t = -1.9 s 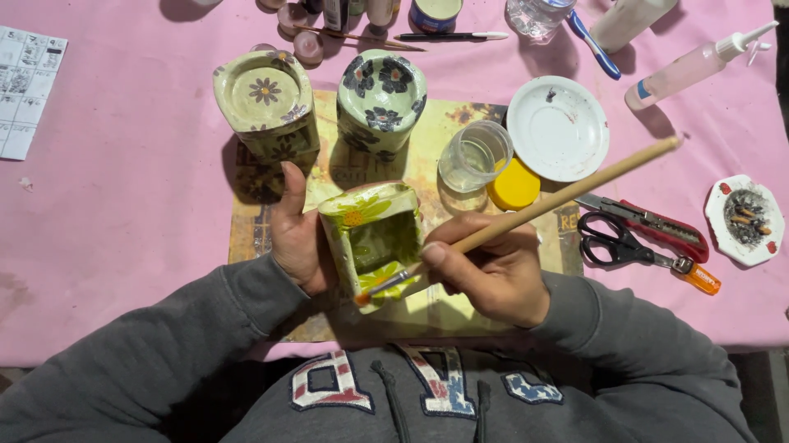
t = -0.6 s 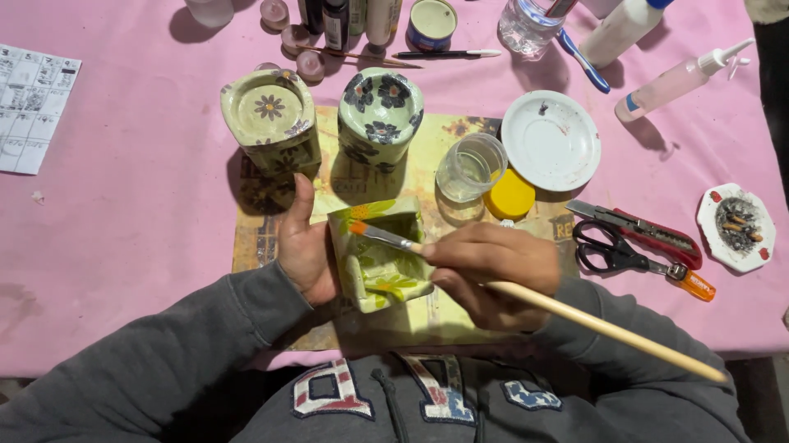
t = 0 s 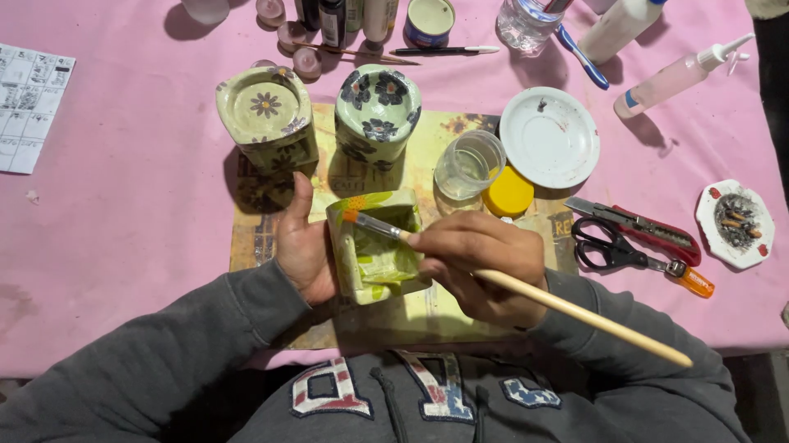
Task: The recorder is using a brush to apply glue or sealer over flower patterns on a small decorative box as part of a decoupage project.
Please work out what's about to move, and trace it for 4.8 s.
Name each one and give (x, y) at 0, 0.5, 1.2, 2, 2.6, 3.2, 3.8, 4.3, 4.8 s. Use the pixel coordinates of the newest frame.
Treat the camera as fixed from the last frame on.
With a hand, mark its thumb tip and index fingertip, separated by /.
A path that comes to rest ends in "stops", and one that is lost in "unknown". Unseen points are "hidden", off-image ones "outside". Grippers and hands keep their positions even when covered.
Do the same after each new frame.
square box with green and yellow daisy pattern: (378, 247) (377, 241) (375, 238) (367, 240) (362, 233) (361, 230) (358, 240) (359, 242) (366, 252)
long wooden paintbrush with orange bristles: (518, 287) (549, 277) (578, 322) (609, 304) (613, 296) (582, 331) (613, 302) (622, 256) (558, 192)
left hand: (296, 174)/(392, 193) (296, 173)/(393, 193) (290, 171)/(382, 177) (279, 170)/(396, 187) (272, 169)/(389, 180) (273, 168)/(388, 179) (273, 171)/(394, 189) (273, 172)/(391, 187) (278, 173)/(400, 194)
right hand: (423, 260)/(420, 238) (435, 293)/(426, 286) (448, 307)/(436, 297) (503, 295)/(484, 285) (508, 286)/(489, 277) (476, 308)/(462, 294) (507, 294)/(489, 281) (535, 262)/(510, 254) (500, 202)/(488, 217)

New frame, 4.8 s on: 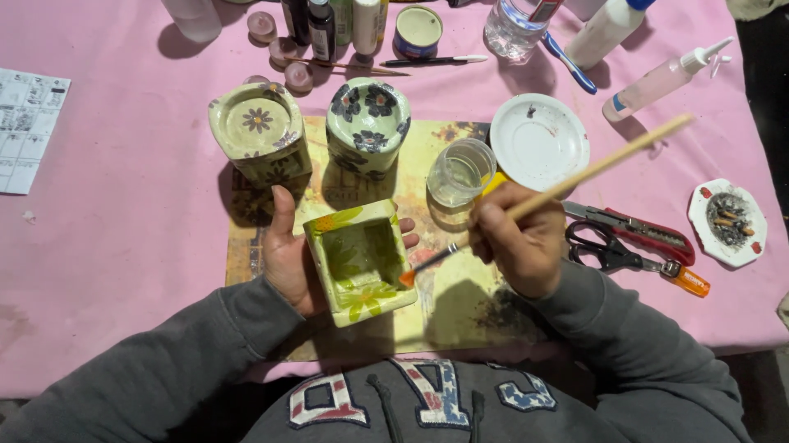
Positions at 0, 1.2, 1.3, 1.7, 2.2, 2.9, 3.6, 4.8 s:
square box with green and yellow daisy pattern: (360, 262) (364, 267) (363, 267) (369, 275) (371, 276) (367, 271) (370, 270) (379, 274)
long wooden paintbrush with orange bristles: (546, 197) (590, 194) (588, 198) (580, 180) (563, 201) (558, 119) (580, 122) (578, 265)
left hand: (271, 187)/(393, 204) (283, 187)/(397, 212) (283, 187)/(397, 214) (291, 190)/(394, 209) (286, 191)/(398, 220) (286, 191)/(395, 212) (288, 192)/(397, 217) (299, 196)/(383, 202)
right hand: (490, 208)/(479, 223) (506, 190)/(497, 203) (506, 197)/(496, 211) (509, 180)/(497, 193) (486, 197)/(479, 207) (491, 133)/(494, 144) (555, 122)/(541, 126) (443, 246)/(442, 238)

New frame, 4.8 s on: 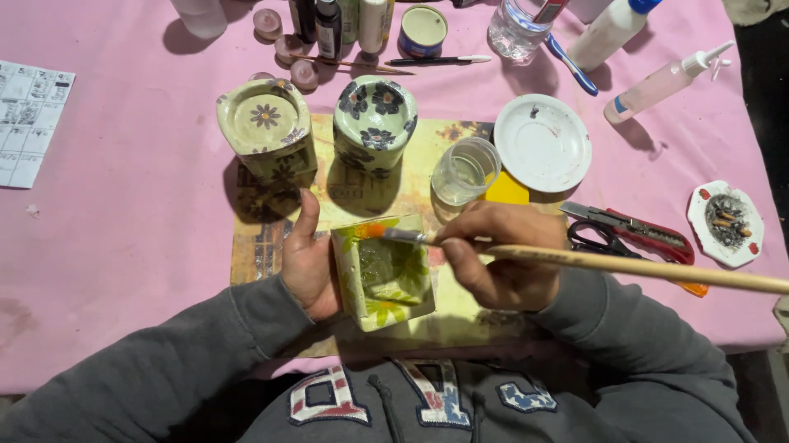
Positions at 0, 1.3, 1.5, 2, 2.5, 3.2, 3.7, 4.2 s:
long wooden paintbrush with orange bristles: (586, 261) (465, 222) (460, 222) (608, 257) (785, 349) (539, 248) (532, 265) (612, 263)
left hand: (304, 192)/(387, 199) (307, 189)/(384, 187) (309, 189)/(384, 187) (307, 189)/(386, 195) (306, 188)/(390, 207) (308, 189)/(391, 201) (308, 190)/(399, 219) (301, 192)/(393, 217)
right hand: (451, 241)/(450, 234) (405, 216)/(429, 197) (405, 219)/(428, 201) (554, 274)/(584, 265) (748, 322)/(676, 298) (448, 246)/(440, 232) (451, 254)/(442, 240) (512, 245)/(501, 231)

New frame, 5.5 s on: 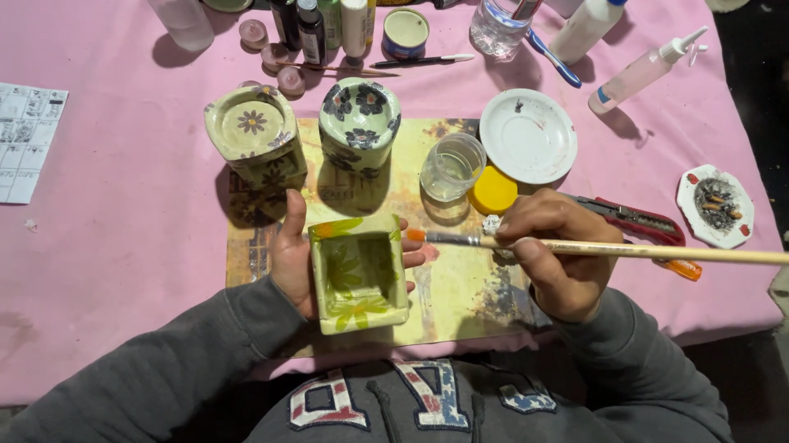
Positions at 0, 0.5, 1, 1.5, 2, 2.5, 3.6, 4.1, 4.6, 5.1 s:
square box with green and yellow daisy pattern: (357, 273) (352, 273) (347, 263) (351, 256) (367, 258) (370, 262) (376, 261) stops
long wooden paintbrush with orange bristles: (604, 250) (557, 283) (562, 306) (590, 304) (567, 179) (604, 217) (481, 194) (557, 174) (562, 156) (501, 189)
left hand: (282, 188)/(403, 216) (277, 189)/(403, 220) (273, 187)/(396, 213) (273, 187)/(393, 207) (276, 190)/(395, 208) (283, 192)/(379, 207) (285, 193)/(389, 211) stops
right hand: (519, 238)/(509, 228) (494, 264)/(482, 259) (495, 288)/(484, 284) (518, 296)/(509, 297) (500, 210)/(488, 209) (490, 231)/(491, 224) (410, 252)/(403, 254) (400, 208)/(401, 203) (428, 194)/(424, 190) (387, 217)/(386, 209)

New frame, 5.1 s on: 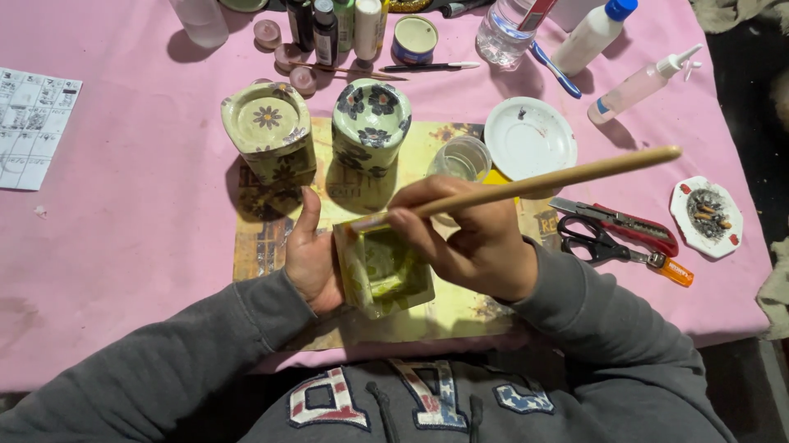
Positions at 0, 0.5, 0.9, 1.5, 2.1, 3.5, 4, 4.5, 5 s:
square box with green and yellow daisy pattern: (383, 262) (369, 249) (370, 249) (372, 238) (370, 237) (386, 267) (386, 273) (388, 262) (389, 266)
long wooden paintbrush with orange bristles: (514, 190) (638, 224) (587, 286) (528, 267) (556, 263) (467, 278) (456, 288) (459, 287) (463, 288)
left hand: (300, 189)/(398, 212) (288, 186)/(400, 203) (281, 188)/(394, 198) (279, 184)/(377, 192) (279, 186)/(388, 191) (311, 199)/(403, 212) (323, 194)/(395, 229) (299, 194)/(378, 218) (353, 304)/(372, 218)
right hand: (401, 214)/(401, 206) (605, 210)/(601, 197) (542, 277)/(529, 269) (469, 266)/(462, 266) (496, 260)/(487, 262) (436, 297)/(459, 267) (425, 309)/(450, 280) (427, 307)/(455, 275) (427, 307)/(461, 274)

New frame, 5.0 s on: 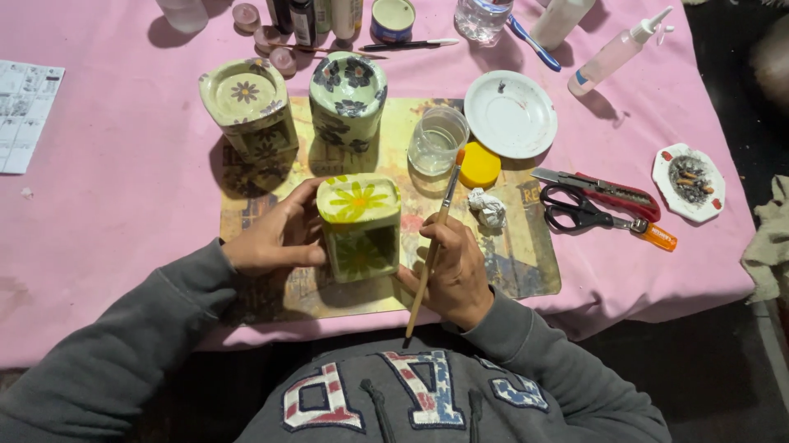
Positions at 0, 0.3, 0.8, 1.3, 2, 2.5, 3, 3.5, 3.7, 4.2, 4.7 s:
square box with green and yellow daisy pattern: (360, 226) (364, 231) (370, 250) (370, 250) (370, 249) (373, 219) stops
long wooden paintbrush with orange bristles: (433, 246) (433, 248) (448, 240) (491, 257) (430, 248) (442, 225) (516, 211) (491, 320) (569, 266) (537, 161) (531, 237)
crumpled white paper wad: (487, 208) (487, 208) (487, 208) (487, 208) (487, 208) (487, 208) (497, 199) (441, 329) (436, 331) (408, 341) (381, 350)
left hand: (321, 258)/(343, 182) (330, 290)/(347, 183) (331, 330)/(332, 194) (318, 287)/(313, 225) (322, 283)/(325, 219) (329, 257)/(323, 189) (316, 267)/(298, 221) (454, 328)/(461, 299) (431, 347)/(447, 324) (398, 351)/(412, 342) (402, 370)/(388, 355)
right hand: (400, 269)/(428, 229) (400, 270)/(426, 229) (419, 252)/(443, 217) (456, 267)/(477, 236) (410, 279)/(421, 237) (407, 243)/(436, 205) (489, 210)/(515, 188) (470, 338)/(481, 333) (541, 269)/(547, 243) (464, 140)/(456, 130) (420, 196)/(416, 187)

